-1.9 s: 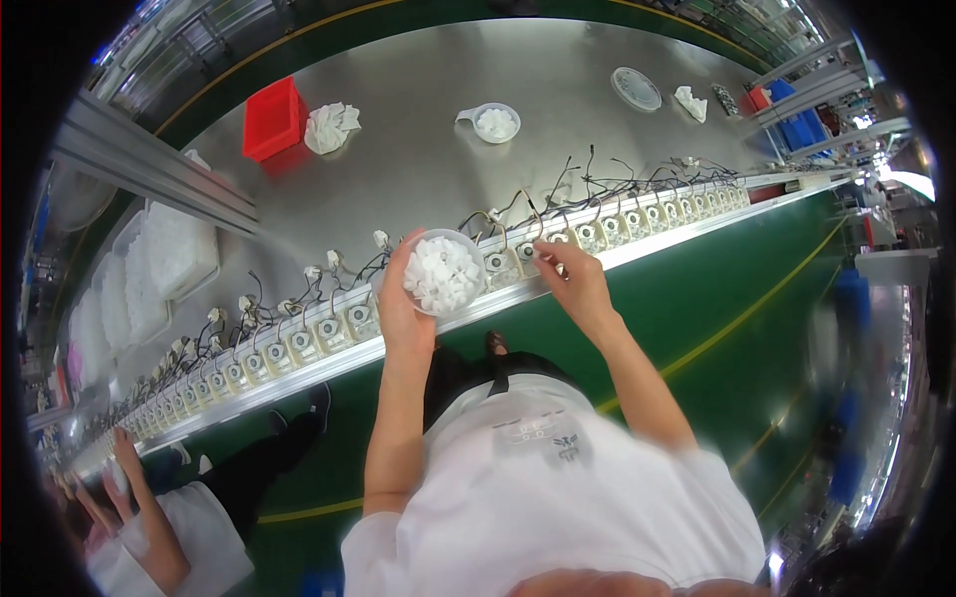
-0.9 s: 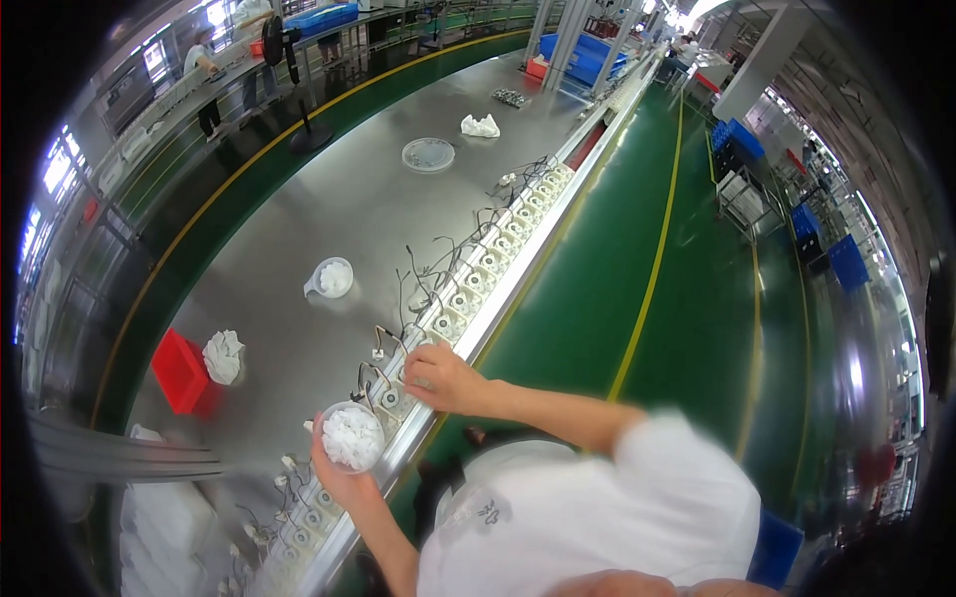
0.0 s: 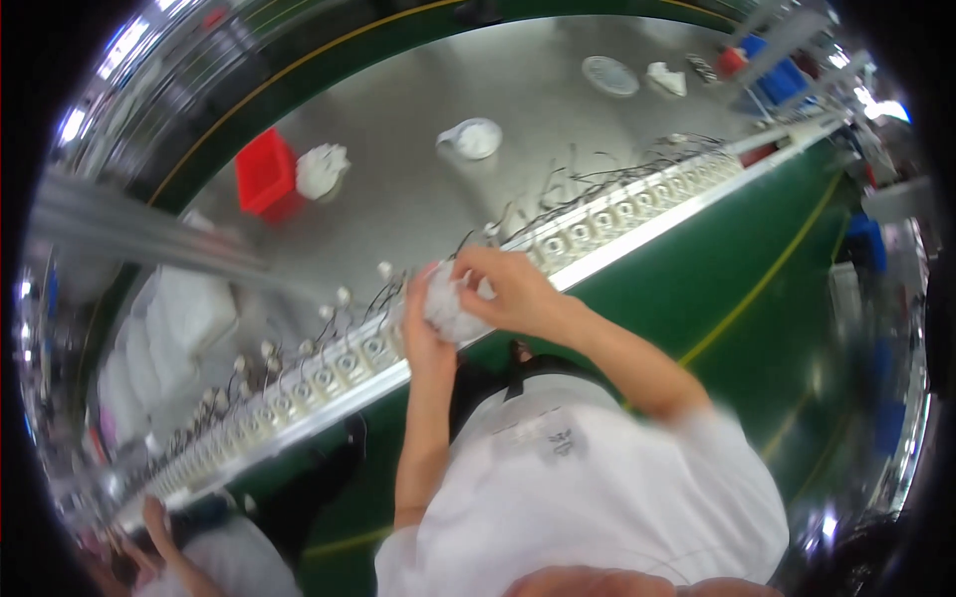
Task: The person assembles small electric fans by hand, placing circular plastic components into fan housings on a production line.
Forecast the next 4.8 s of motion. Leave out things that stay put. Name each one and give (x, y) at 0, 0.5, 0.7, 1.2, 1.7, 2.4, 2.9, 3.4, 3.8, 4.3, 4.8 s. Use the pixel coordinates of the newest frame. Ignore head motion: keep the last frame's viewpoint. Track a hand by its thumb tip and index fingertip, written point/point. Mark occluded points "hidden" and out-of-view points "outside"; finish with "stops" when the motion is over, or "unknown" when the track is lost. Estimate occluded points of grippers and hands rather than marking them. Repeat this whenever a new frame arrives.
clear plastic cup of small white parts: (453, 304) (413, 318) (399, 324) (407, 332) (443, 339) (390, 343) (361, 361) (374, 363) (406, 367) (408, 376) (370, 386)
left hand: (417, 281)/(429, 266) (369, 304)/(383, 283) (355, 312)/(369, 289) (362, 321)/(375, 298) (402, 321)/(412, 299) (348, 333)/(359, 312) (319, 358)/(327, 332) (333, 362)/(339, 336) (366, 360)/(374, 337) (372, 368)/(376, 343) (327, 391)/(332, 366)
right hand: (465, 296)/(463, 280) (505, 284)/(500, 269) (500, 291)/(494, 276) (503, 299)/(492, 290) (453, 315)/(440, 306) (472, 301)/(464, 288) (474, 306)/(467, 294) (481, 317)/(469, 308) (433, 352)/(421, 340) (415, 378)/(411, 368) (431, 316)/(422, 308)

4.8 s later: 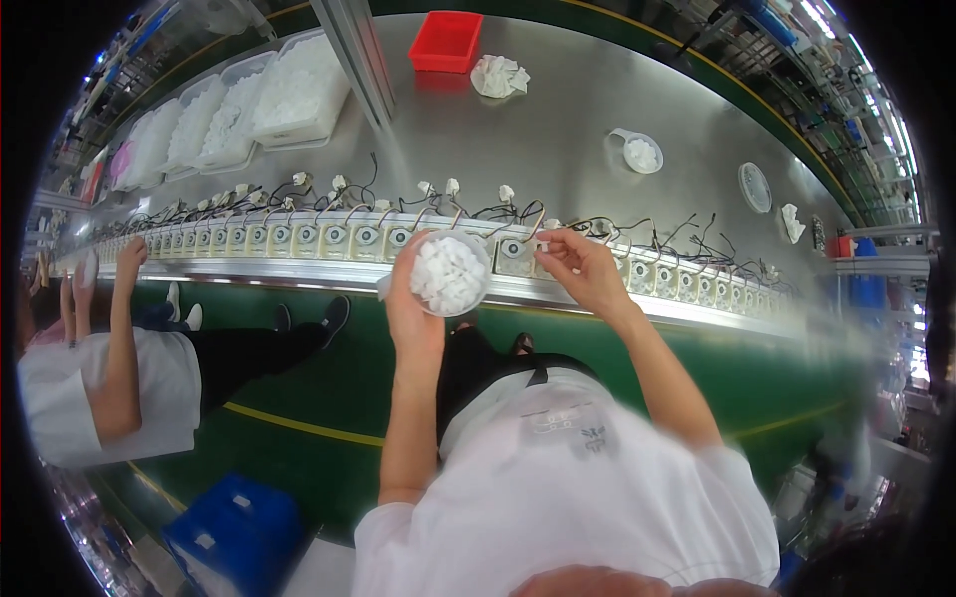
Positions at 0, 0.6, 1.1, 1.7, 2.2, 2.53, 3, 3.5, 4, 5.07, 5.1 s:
clear plastic cup of small white parts: (450, 273) (423, 284) (457, 299) (481, 309) (438, 301) (412, 301) (414, 303) (437, 306) (451, 319) (418, 293) (414, 294)
left hand: (409, 248)/(425, 231) (378, 264)/(393, 242) (416, 276)/(431, 257) (446, 280)/(463, 262) (399, 280)/(413, 259) (366, 286)/(381, 262) (370, 287)/(385, 263) (397, 285)/(413, 265) (416, 290)/(431, 270) (380, 274)/(399, 253) (376, 275)/(394, 254)
right hand: (546, 255)/(541, 243) (548, 266)/(542, 252) (536, 274)/(530, 257) (500, 285)/(491, 276) (518, 256)/(518, 242) (511, 257)/(508, 246) (514, 261)/(510, 248) (498, 278)/(488, 266) (460, 294)/(449, 283) (480, 246)/(474, 229) (482, 248)/(475, 231)

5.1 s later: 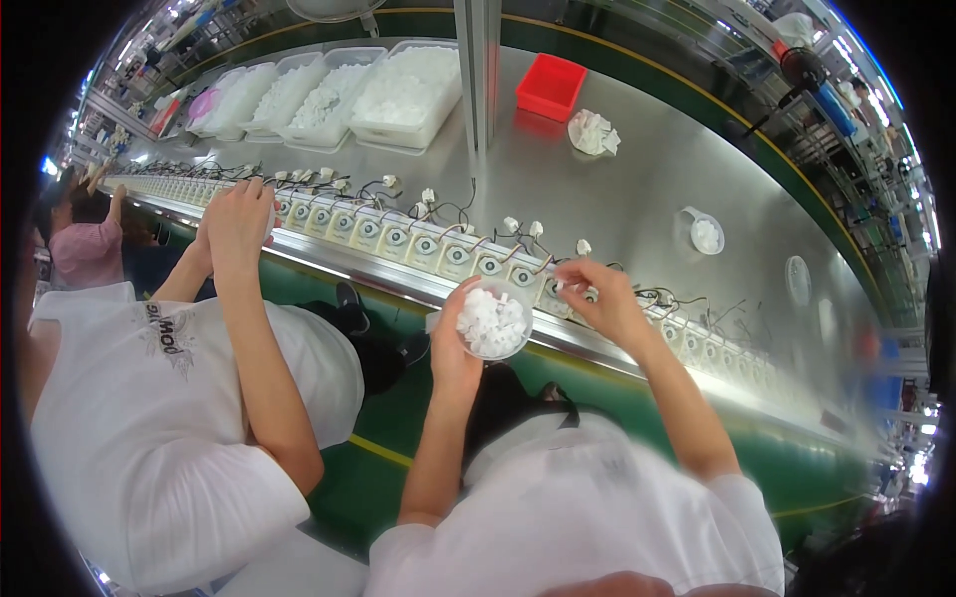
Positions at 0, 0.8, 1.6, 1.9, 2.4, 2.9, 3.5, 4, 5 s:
clear plastic cup of small white parts: (493, 321) (483, 324) (494, 325) (532, 269) (565, 181) (529, 165) (560, 157) stops
clear plastic cup of round white parts: (705, 234) (705, 234) (705, 234) (705, 234) (705, 234) (705, 234) (696, 228) (735, 261) (783, 325)
white fan housing with wires: hidden (523, 280) (552, 290) (565, 296) (671, 340) (686, 356) (700, 350) stops
left hand: (461, 294)/(480, 278) (448, 296)/(467, 281) (453, 293)/(470, 276) (479, 228)/(506, 223) (531, 147)/(537, 160) (510, 131)/(503, 156) (658, 217)/(641, 215) (688, 240)/(688, 230) (754, 282)/(748, 290)
right hand: (563, 293)/(560, 277) (560, 313)/(550, 293) (565, 308)/(572, 303) (573, 317)/(583, 309) (666, 355)/(673, 354) (690, 365)/(695, 363) (729, 369)/(736, 376) (777, 355)/(778, 354) (758, 324)/(762, 316)

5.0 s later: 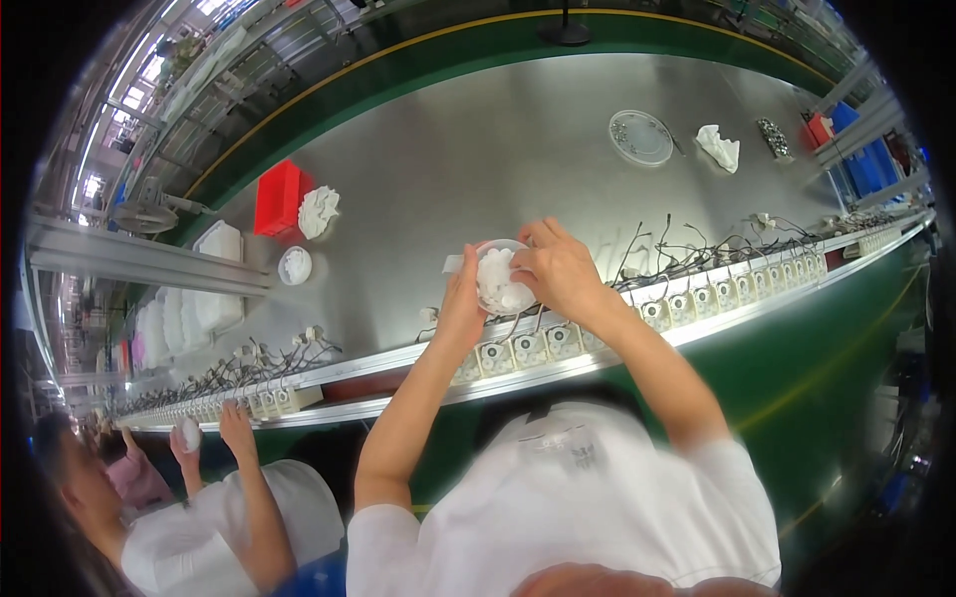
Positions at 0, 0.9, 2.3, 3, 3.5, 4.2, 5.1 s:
clear plastic cup of round white parts: (503, 279) (517, 315) (558, 327) (606, 337) (629, 329) (670, 316) (669, 309)
left hand: (466, 245)/(496, 243) (482, 279)/(510, 273) (506, 287)/(536, 285) (573, 298)/(593, 295) (592, 291)/(612, 289) (627, 280)/(647, 279) (612, 272)/(630, 269)
right hand: (521, 278)/(521, 265) (653, 317)/(651, 305) (658, 321)/(661, 317) (625, 324)/(636, 306) (635, 315)/(637, 301) (719, 303)/(712, 295) (721, 302)/(724, 297)

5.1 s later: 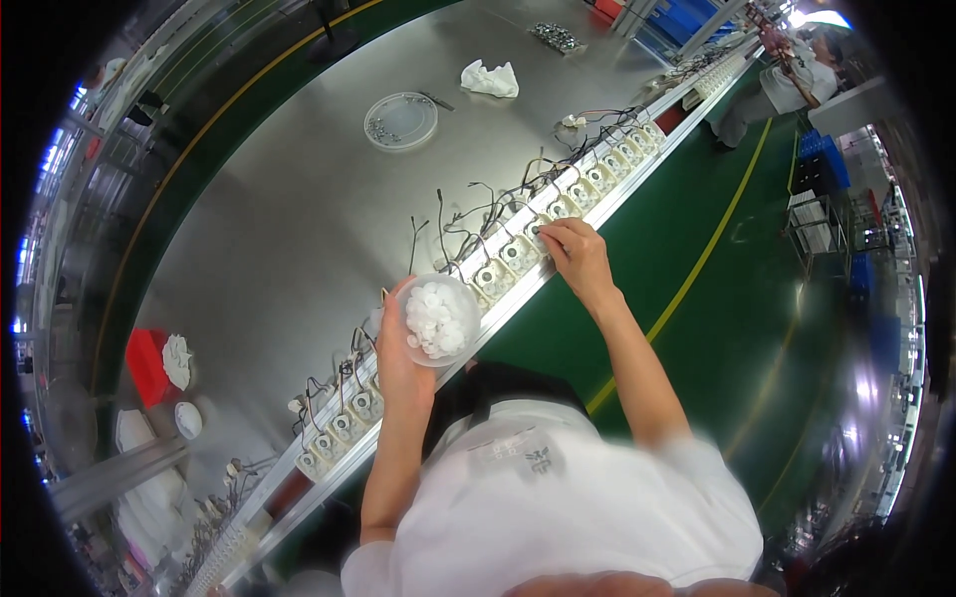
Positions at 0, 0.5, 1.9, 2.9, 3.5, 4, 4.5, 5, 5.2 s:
clear plastic cup of round white parts: (436, 319) (442, 324) (431, 353) (429, 354) (450, 361) (450, 365) (444, 369) (430, 363) (413, 367)
left hand: (390, 296)/(413, 277) (395, 301)/(420, 283) (379, 337)/(406, 314) (376, 337)/(404, 313) (404, 343)/(425, 323) (407, 346)/(426, 324) (406, 347)/(428, 325) (381, 348)/(404, 326) (365, 352)/(387, 328)
right hand: (546, 238)/(546, 231) (546, 236)/(542, 233) (535, 256)/(534, 247) (529, 263)/(524, 257) (481, 315)/(479, 295) (454, 334)/(451, 324) (435, 368)/(429, 360) (511, 288)/(508, 278) (513, 276)/(512, 267)

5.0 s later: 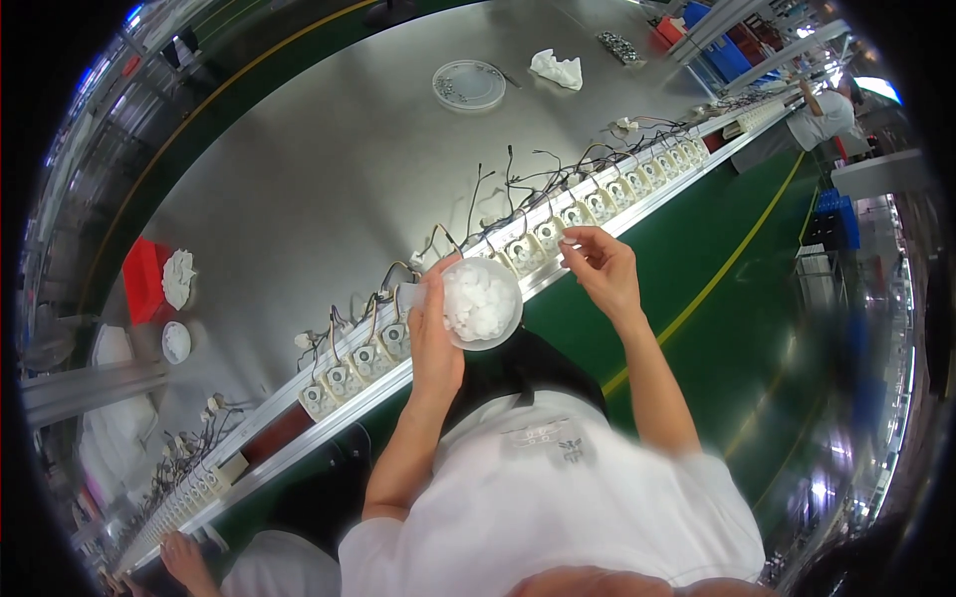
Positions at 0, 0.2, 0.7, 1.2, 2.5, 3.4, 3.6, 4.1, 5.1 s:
clear plastic cup of round white parts: (480, 303) (463, 302) (430, 305) (442, 313) (464, 332) (400, 323) (401, 324) (414, 331) (411, 342)
small round white plastic part: (568, 240) (558, 234) (545, 233) hidden hidden hidden hidden hidden hidden
left hand: (434, 276)/(458, 261) (417, 276)/(442, 259) (376, 285)/(403, 260) (388, 290)/(415, 270) (427, 301)/(451, 282) (343, 311)/(369, 284) (343, 313)/(369, 284) (360, 316)/(385, 291) (357, 329)/(380, 303)
right hand: (566, 249)/(564, 240) (566, 241)/(565, 233) (557, 243)/(555, 234) (559, 233)/(559, 230) (464, 316)/(455, 308) (507, 274)/(504, 266) (506, 280)/(501, 270) (507, 264)/(507, 266) (432, 297)/(431, 289)

